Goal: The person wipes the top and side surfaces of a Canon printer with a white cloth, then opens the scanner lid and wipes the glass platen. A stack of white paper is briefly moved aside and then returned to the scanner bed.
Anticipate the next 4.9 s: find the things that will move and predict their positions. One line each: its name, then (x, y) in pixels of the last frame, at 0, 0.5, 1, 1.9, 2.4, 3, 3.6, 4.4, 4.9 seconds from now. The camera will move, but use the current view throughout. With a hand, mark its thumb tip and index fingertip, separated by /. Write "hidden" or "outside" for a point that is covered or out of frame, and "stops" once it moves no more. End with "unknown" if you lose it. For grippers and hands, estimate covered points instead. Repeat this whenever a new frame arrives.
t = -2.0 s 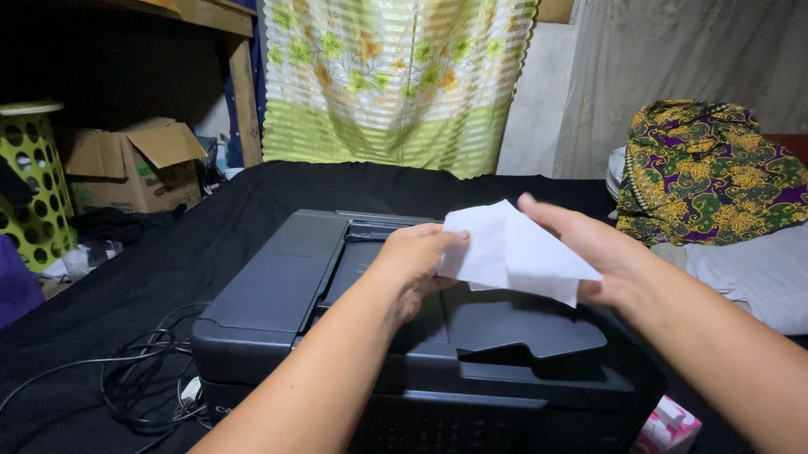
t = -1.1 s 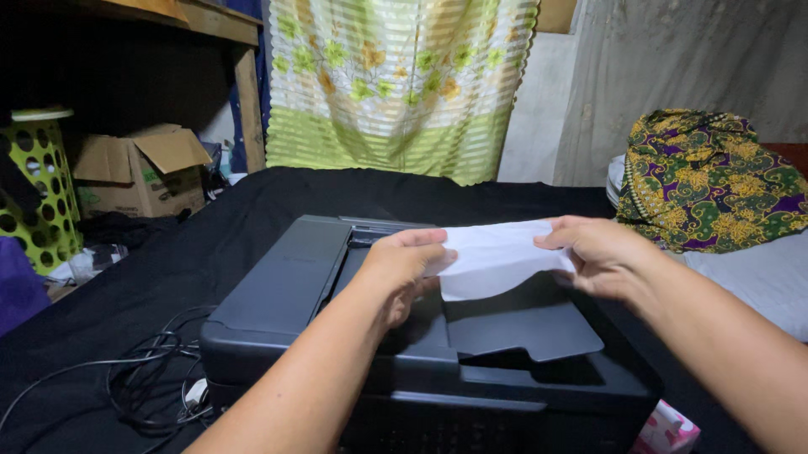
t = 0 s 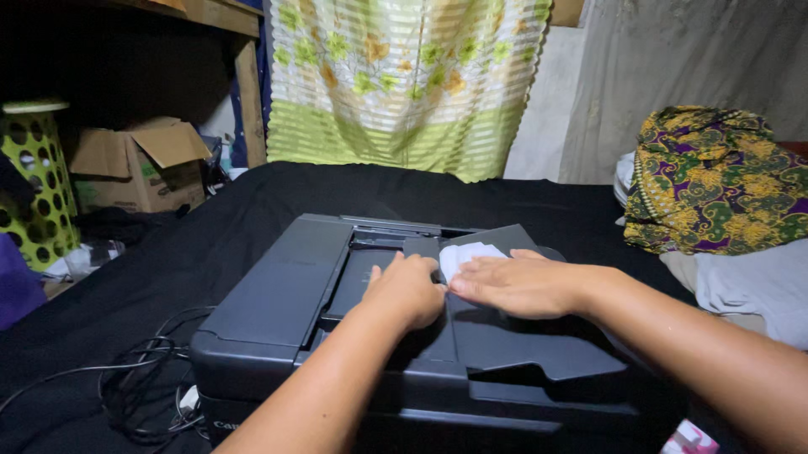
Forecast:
white cloth: (467, 260) (464, 259) (464, 259) (459, 236) (519, 238) (535, 294) (479, 302) (507, 268) (427, 310)
left hand: (444, 290)/(436, 271) (439, 284)/(430, 266) (438, 286)/(432, 267) (432, 283)/(434, 262) (437, 280)/(435, 267) (438, 301)/(438, 283) (436, 304)/(432, 288) (472, 234)/(455, 230) (409, 241)/(437, 256)
right hand: (465, 287)/(453, 276) (468, 287)/(457, 268) (459, 292)/(457, 272) (450, 253)/(446, 246) (510, 255)/(506, 245) (553, 331)/(518, 306) (483, 343)/(453, 316) (519, 243)/(510, 247) (416, 302)/(410, 253)

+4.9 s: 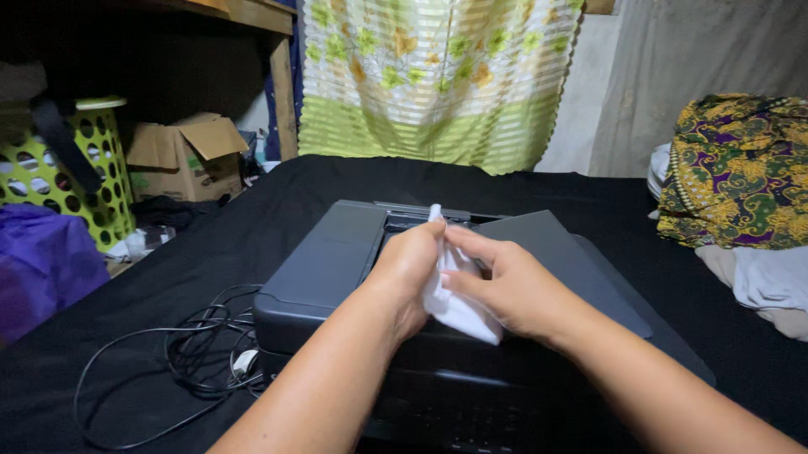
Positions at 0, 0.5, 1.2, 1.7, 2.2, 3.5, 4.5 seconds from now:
white cloth: (454, 288) (450, 284) (419, 286) (425, 286) (415, 271) (405, 249) (432, 261)
left hand: (438, 224)/(464, 239) (380, 263)/(377, 250) (360, 279)/(374, 270) (358, 281)/(371, 272) (354, 282)/(368, 266) (376, 273)/(377, 264) (370, 268)/(374, 258)
right hand: (444, 279)/(439, 235) (433, 309)/(426, 284) (412, 305)/(394, 289) (432, 296)/(407, 294) (415, 281)/(395, 271) (406, 262)/(395, 239) (437, 290)/(414, 275)

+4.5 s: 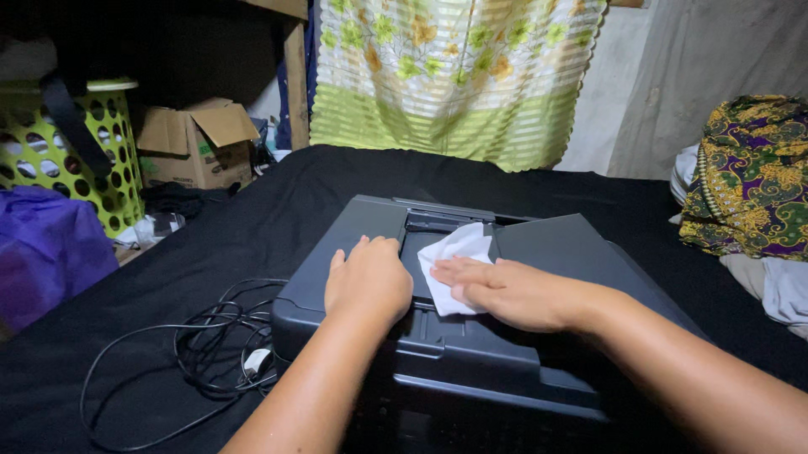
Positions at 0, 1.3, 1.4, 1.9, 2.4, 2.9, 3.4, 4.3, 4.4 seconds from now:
white cloth: (454, 262) (460, 295) (459, 294) (440, 284) (413, 284) (465, 290) (418, 281) (463, 287) (468, 288)
left hand: (389, 266)/(393, 255) (377, 273)/(382, 269) (377, 274)/(370, 271) (363, 269)/(364, 268) (366, 272)/(362, 280) (373, 269)/(365, 277) (372, 266)/(365, 279) (385, 270)/(372, 274) (383, 271)/(374, 270)
right hand: (460, 293)/(435, 276) (489, 329)/(461, 322) (491, 330)/(458, 324) (474, 316)/(428, 307) (426, 317)/(399, 303) (484, 324)/(454, 313) (425, 313)/(411, 291) (484, 313)/(451, 304) (483, 322)/(463, 307)

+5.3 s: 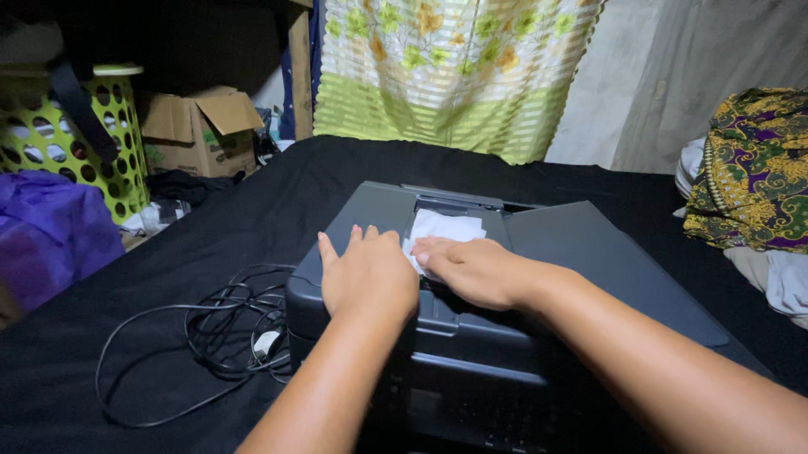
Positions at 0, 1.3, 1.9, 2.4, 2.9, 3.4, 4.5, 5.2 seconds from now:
white cloth: (442, 237) (486, 250) (479, 227) (469, 223) (438, 224) (443, 232) (491, 231) (477, 236)
left hand: (396, 262)/(389, 251) (405, 259)/(404, 246) (427, 249)/(417, 230) (418, 245)/(407, 221) (420, 244)/(407, 216) (419, 246)/(408, 218) (435, 248)/(414, 227) (428, 246)/(415, 229)
right hand: (426, 257)/(419, 249) (482, 272)/(475, 252) (472, 241)/(475, 206) (458, 233)/(459, 207) (432, 212)/(430, 194) (437, 223)/(428, 207) (499, 210)/(493, 202) (479, 221)/(482, 204)

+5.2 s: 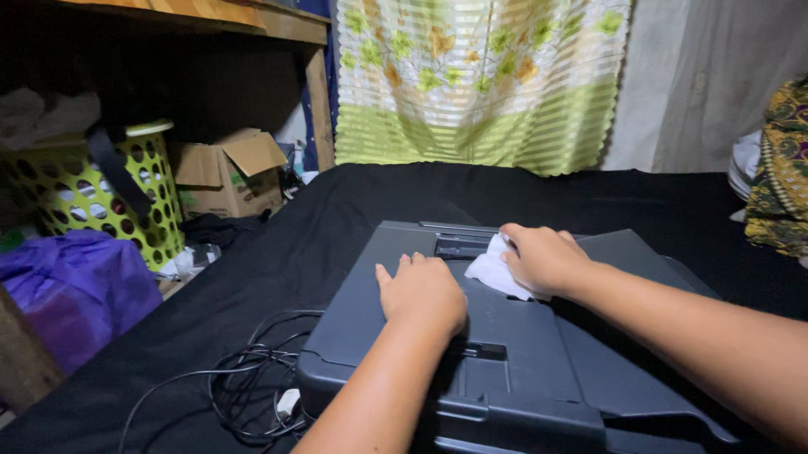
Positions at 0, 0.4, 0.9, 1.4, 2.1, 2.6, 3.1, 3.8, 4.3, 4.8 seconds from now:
white cloth: (500, 270) (502, 272) (503, 271) (501, 267) (458, 260) (459, 251) (465, 245) (502, 254) (488, 293) (506, 336)
left hand: (444, 291)/(430, 270) (443, 291)/(429, 267) (440, 291)/(426, 271) (439, 288)/(429, 272) (438, 285)/(426, 268) (438, 285)/(423, 265) (441, 285)/(428, 265) (439, 285)/(426, 276) (414, 295)/(419, 280) (417, 292)/(421, 277)
right hand: (500, 255)/(503, 234) (509, 259)/(520, 241) (504, 266)/(496, 240) (499, 259)/(495, 230) (456, 260)/(444, 228) (445, 254)/(454, 229) (452, 243)/(463, 239) (483, 253)/(501, 233) (468, 297)/(481, 265) (485, 365)/(460, 307)

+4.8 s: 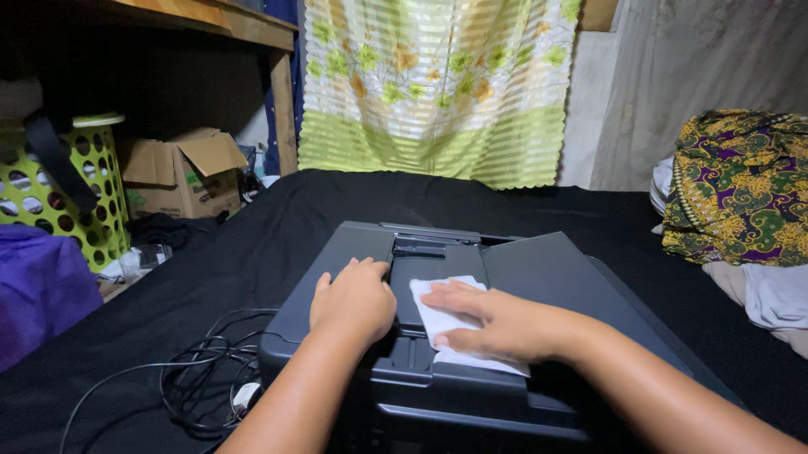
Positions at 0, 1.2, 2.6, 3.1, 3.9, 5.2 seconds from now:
white cloth: (457, 322) (453, 325) (492, 328) (479, 336) (454, 328) (377, 339)
left hand: (379, 285)/(383, 272) (373, 283)/(382, 268) (427, 350)/(396, 285) (425, 339)/(396, 293) (388, 267)/(387, 272) (340, 295)/(313, 280)
right hand: (438, 345)/(418, 298) (439, 343)/(435, 333) (473, 300)/(472, 295) (457, 327)/(458, 325) (462, 337)/(451, 350) (385, 364)/(372, 349)

